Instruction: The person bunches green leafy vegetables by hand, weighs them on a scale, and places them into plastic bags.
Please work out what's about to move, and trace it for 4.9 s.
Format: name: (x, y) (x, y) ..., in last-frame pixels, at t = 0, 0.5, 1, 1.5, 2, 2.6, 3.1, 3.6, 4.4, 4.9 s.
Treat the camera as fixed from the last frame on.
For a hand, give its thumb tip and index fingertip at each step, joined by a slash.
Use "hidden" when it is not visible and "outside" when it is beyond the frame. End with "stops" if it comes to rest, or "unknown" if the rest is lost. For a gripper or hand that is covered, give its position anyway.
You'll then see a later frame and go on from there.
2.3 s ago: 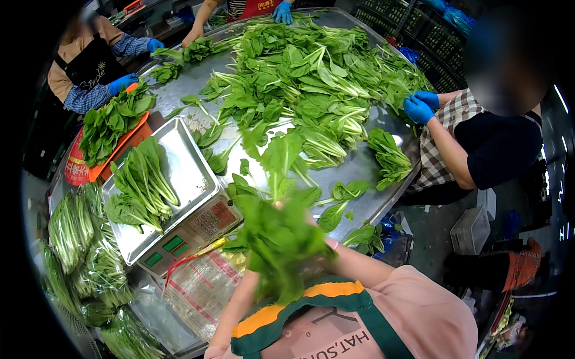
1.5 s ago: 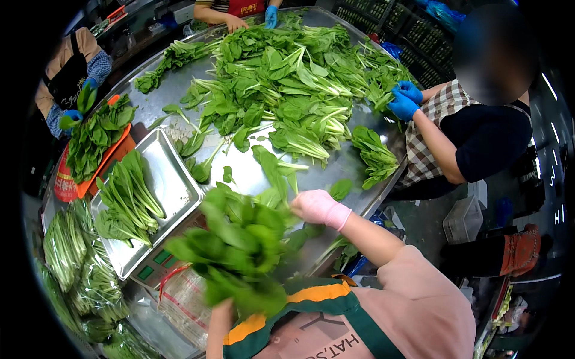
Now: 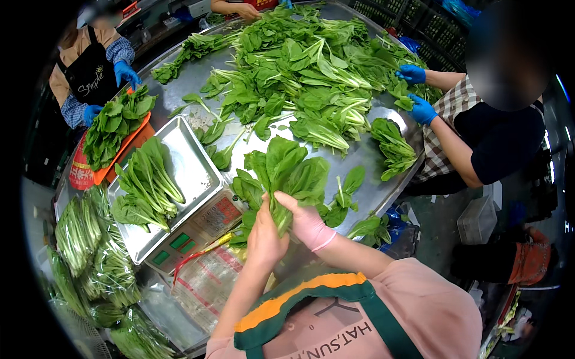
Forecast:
bunch of leafy greens: (283, 180) (261, 158) (156, 168) (158, 178) stops
bunch of leafy greens: hidden hidden hidden hidden (322, 131) (244, 191) (247, 194) (243, 200) (236, 212) (242, 201)
left hand: (280, 227)/(265, 197) (270, 223)/(239, 187) (146, 188)/(128, 193) (131, 197)/(111, 199) (290, 223)/(290, 209) (269, 205)/(266, 198) (271, 213)/(267, 201) (260, 208)/(258, 199) (261, 212)/(266, 207) (273, 200)/(275, 194)
right hand: (279, 197)/(276, 185) (247, 183)/(236, 188) (165, 169)/(177, 135) (255, 153)/(255, 131) (330, 148)/(323, 158) (295, 191)/(290, 209) (305, 176)/(308, 174) (273, 210)/(281, 212) (359, 103)/(355, 91) (321, 149)/(315, 150)

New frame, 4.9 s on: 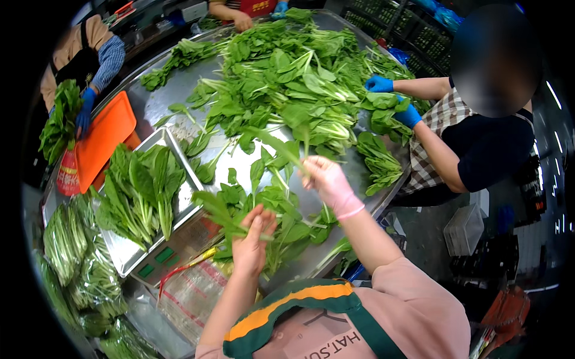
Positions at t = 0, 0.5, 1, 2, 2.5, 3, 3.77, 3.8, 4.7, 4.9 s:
bunch of leafy greens: (226, 215) (215, 214) (206, 209) (232, 193) (214, 199) (221, 197) (214, 193) (211, 194) (214, 193) (208, 196)
left hand: (257, 215)/(259, 209) (236, 222)/(236, 218) (226, 223)/(227, 219) (260, 216)/(259, 204) (249, 217)/(244, 205) (246, 219)/(241, 214) (250, 212)/(240, 200) (249, 213)/(238, 201) (248, 218)/(241, 203) (245, 219)/(239, 204)
right hand: (306, 163)/(301, 164) (334, 141)/(333, 126) (312, 176)/(314, 165) (270, 210)/(267, 223) (277, 203)/(272, 209) (264, 228)/(264, 220) (279, 202)/(271, 203) (285, 194)/(275, 198) (271, 211)/(267, 216) (272, 215)/(276, 216)

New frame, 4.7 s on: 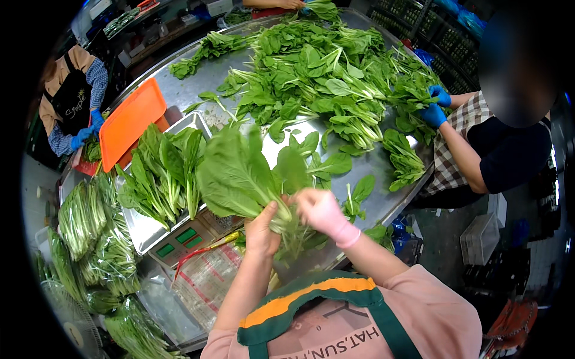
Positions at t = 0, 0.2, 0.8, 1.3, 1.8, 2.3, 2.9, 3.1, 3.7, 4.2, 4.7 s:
bunch of leafy greens: (243, 178) (237, 180) (235, 187) (234, 188) (242, 188) (242, 193) (245, 175) (236, 183) (327, 159) (275, 163) (270, 176)
left hand: (275, 204)/(268, 190) (272, 205)/(266, 190) (277, 209)/(273, 196) (278, 213)/(271, 201) (279, 213)/(274, 207) (280, 206)/(281, 200) (283, 200)/(272, 187) (282, 204)/(274, 191) (276, 237)/(276, 223) (204, 192)/(192, 184) (269, 216)/(266, 206)
right hand: (298, 199)/(293, 204) (298, 203)/(301, 204) (324, 171)/(328, 154) (372, 137)/(371, 133) (361, 135)/(364, 131) (334, 165)/(324, 165) (290, 205)/(291, 202) (308, 188)/(304, 187) (318, 172)/(306, 172) (274, 190)/(260, 177) (271, 197)/(261, 189)

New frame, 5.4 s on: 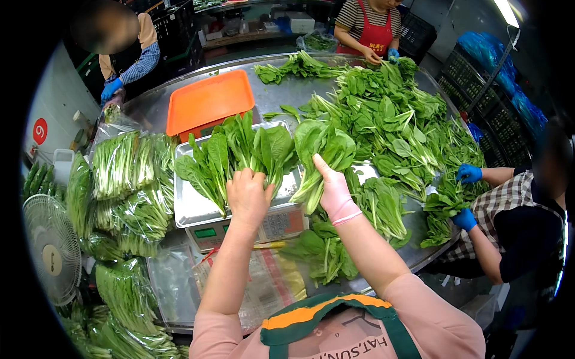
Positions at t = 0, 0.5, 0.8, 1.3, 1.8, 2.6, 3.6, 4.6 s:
bunch of leafy greens: (322, 160) (337, 173) (331, 178) (336, 188) (351, 188) (229, 152) hidden hidden
left hand: (270, 187)/(262, 180) (268, 175)/(265, 182) (288, 187)/(285, 190) (306, 208)/(301, 201) (314, 209)/(315, 206) (228, 169)/(200, 161) (317, 280)/(311, 252) (242, 206)/(227, 186)
right hand: (317, 157)/(311, 157) (336, 171)/(327, 170) (331, 181)/(318, 179) (324, 201)/(317, 196) (342, 195)/(336, 196) (238, 163)/(258, 142) (339, 230)/(335, 215) (243, 213)/(234, 185)

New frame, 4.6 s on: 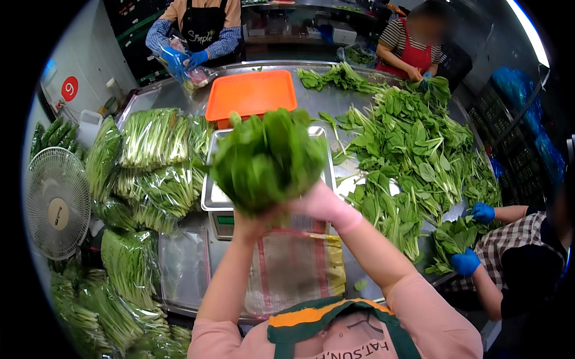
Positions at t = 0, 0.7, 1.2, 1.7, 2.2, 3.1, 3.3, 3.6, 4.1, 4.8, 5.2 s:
bunch of leafy greens: (267, 162) (283, 268) (300, 269) (300, 264) (298, 268) (294, 273) (290, 276) (291, 275) (292, 274) (274, 273) (269, 254)
woven sheet with red and yellow edges: (295, 269) (295, 269) (295, 269) (311, 279) (310, 285) (300, 281) (294, 284) (296, 283) (298, 284) (281, 283) (272, 266)
clear plastic bag: (184, 267) (184, 267) (184, 267) (184, 267) (184, 267) (184, 267) (184, 267) (190, 264) (190, 265) (254, 300) (254, 271)
left hand: (274, 199)/(262, 178) (274, 282)/(263, 251) (271, 275)/(274, 263) (280, 293)/(286, 269) (277, 289)/(275, 289) (236, 258)/(232, 251) (192, 267)/(184, 265) (198, 267)/(192, 266) (190, 261)/(191, 262) (238, 271)/(237, 268) (262, 285)/(260, 272)
right hand: (276, 206)/(271, 177) (283, 272)/(278, 259) (322, 280)/(316, 270) (290, 290)/(292, 248) (288, 291)/(293, 255) (296, 294)/(301, 261) (297, 296)/(301, 260) (301, 298)/(301, 255) (301, 297)/(301, 257) (284, 290)/(270, 261) (275, 271)/(281, 255)

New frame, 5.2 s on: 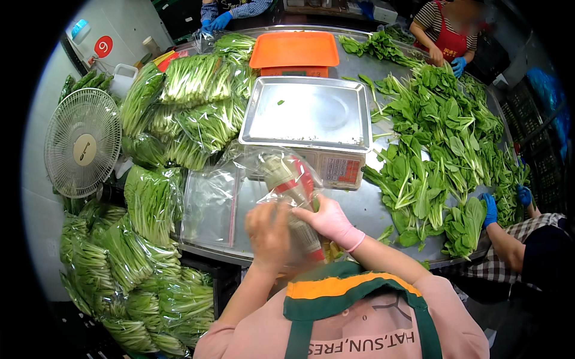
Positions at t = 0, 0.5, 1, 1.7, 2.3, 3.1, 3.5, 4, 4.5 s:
bunch of leafy greens: (292, 197) (280, 200) (267, 226) (314, 210) (347, 185) (345, 180) (344, 67) (321, 114) (327, 116)
woven sheet with red and yellow edges: (295, 202) (292, 203) (284, 226) (308, 217) (431, 140) (421, 151) stops
clear plastic bag: (279, 188) (250, 216) (277, 229) (338, 215) (404, 171) (375, 162) (404, 66) (329, 139) (362, 125)
left hand: (281, 222)/(283, 203) (306, 250)/(308, 250) (338, 259)/(341, 260) (264, 220)/(283, 224) (263, 162)/(290, 166) (274, 122)/(293, 124) (287, 161)/(306, 161) (300, 212)/(307, 218) (288, 204)/(296, 216)
right hand: (297, 210)/(305, 197) (290, 226)/(289, 191) (279, 238)/(267, 217) (327, 212)/(316, 198) (518, 177)/(516, 160) (389, 149)/(387, 137) (426, 119)/(424, 98) (322, 128)/(326, 106) (304, 218)/(308, 216)

